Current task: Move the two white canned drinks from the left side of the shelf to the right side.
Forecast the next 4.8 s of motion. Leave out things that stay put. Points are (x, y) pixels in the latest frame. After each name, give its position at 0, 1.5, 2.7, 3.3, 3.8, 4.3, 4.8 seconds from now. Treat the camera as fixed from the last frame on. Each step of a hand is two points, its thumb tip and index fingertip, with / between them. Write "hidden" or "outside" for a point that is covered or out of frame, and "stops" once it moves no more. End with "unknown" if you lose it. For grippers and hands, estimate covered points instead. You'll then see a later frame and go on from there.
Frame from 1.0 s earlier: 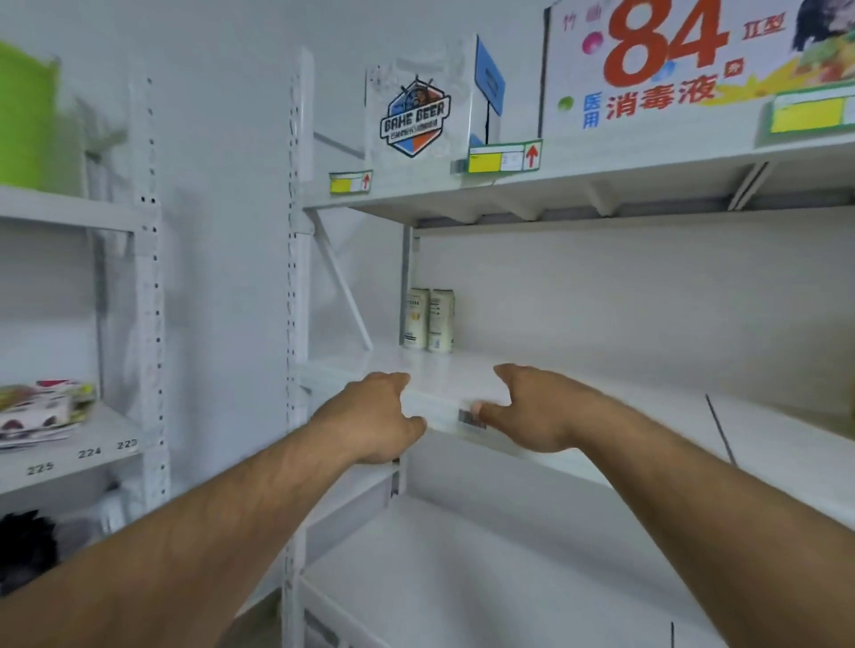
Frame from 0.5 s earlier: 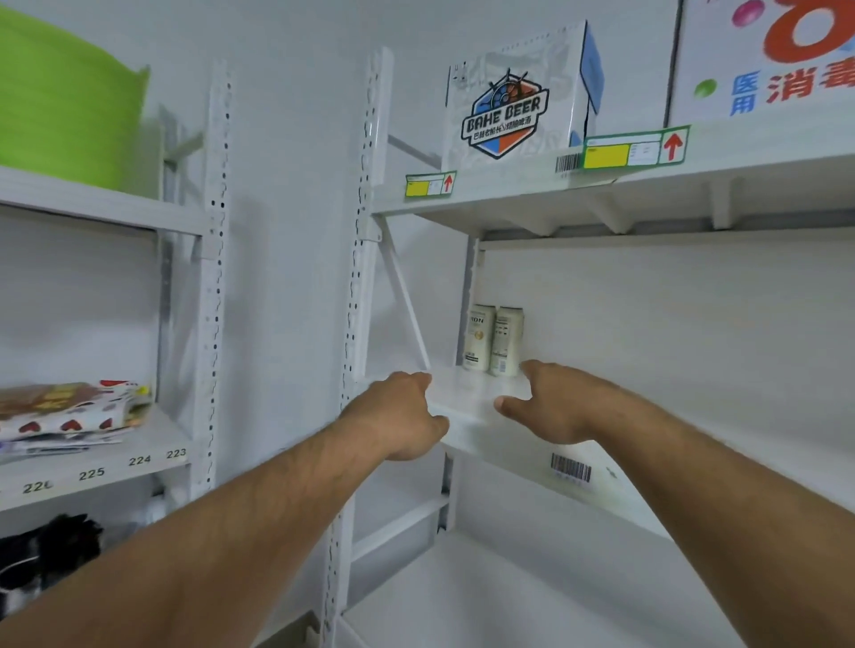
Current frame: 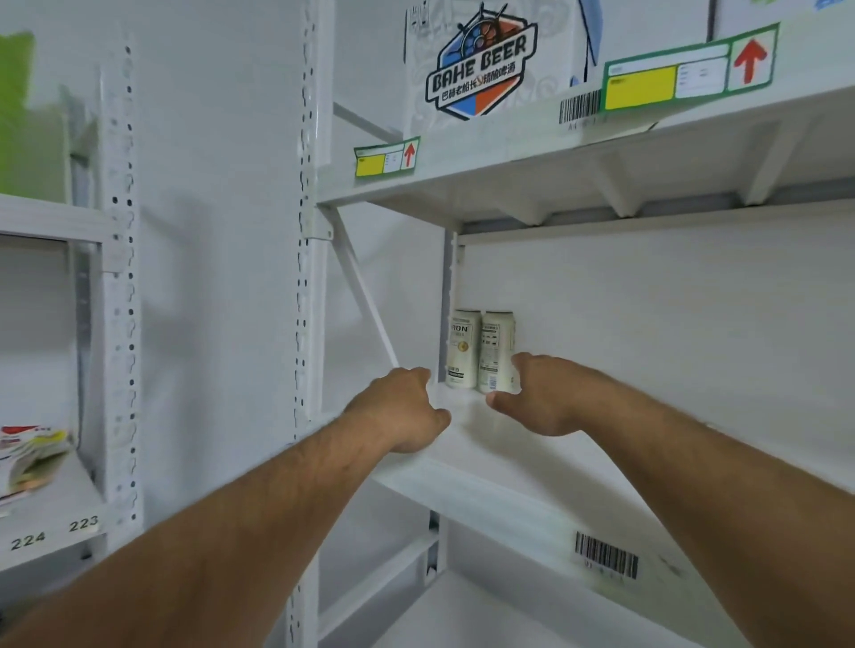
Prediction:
white beer can: (462, 349) (459, 347) (627, 358) outside outside outside outside
white beer can: (497, 353) (491, 351) (729, 354) hidden outside outside outside
left hand: (450, 407)/(427, 361) (472, 366)/(463, 352) (643, 391)/(630, 364) outside outside outside outside
right hand: (486, 393)/(514, 368) (477, 322)/(492, 332) (695, 286)/(736, 308) outside outside outside outside

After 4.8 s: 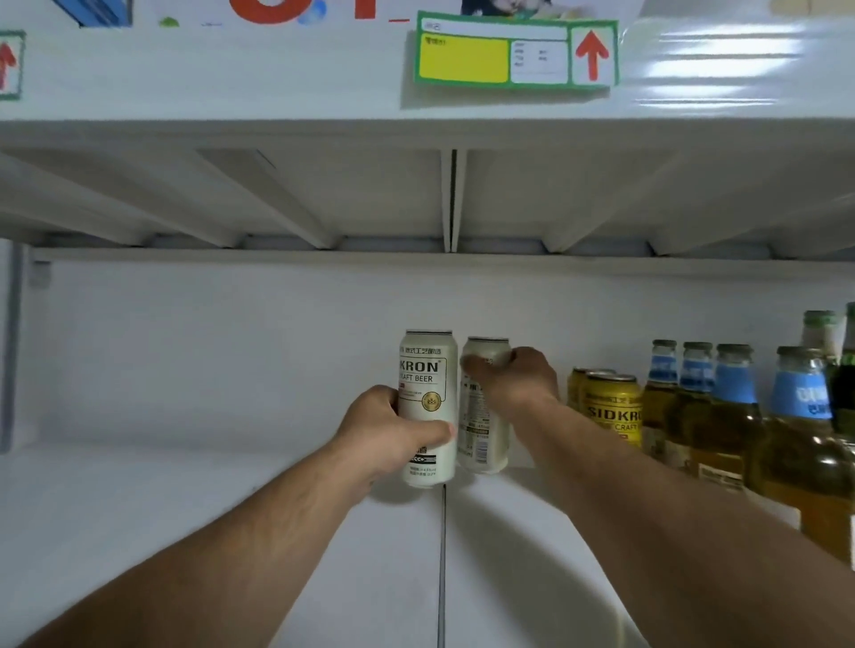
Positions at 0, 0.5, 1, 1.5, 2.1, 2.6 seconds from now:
white beer can: (427, 408) (424, 422) (449, 442) (463, 427) (504, 435) (507, 438)
white beer can: (485, 404) (500, 426) (504, 427) (504, 427) hidden hidden
left hand: (449, 436)/(433, 418) (452, 449)/(431, 429) (472, 473)/(450, 445) (490, 460)/(462, 434) (535, 466)/(501, 438) (533, 472)/(506, 446)
right hand: (467, 355)/(488, 365) (479, 384)/(497, 393) (496, 399)/(522, 403) (533, 464)/(556, 460) (555, 516)/(577, 509) (553, 522)/(600, 518)

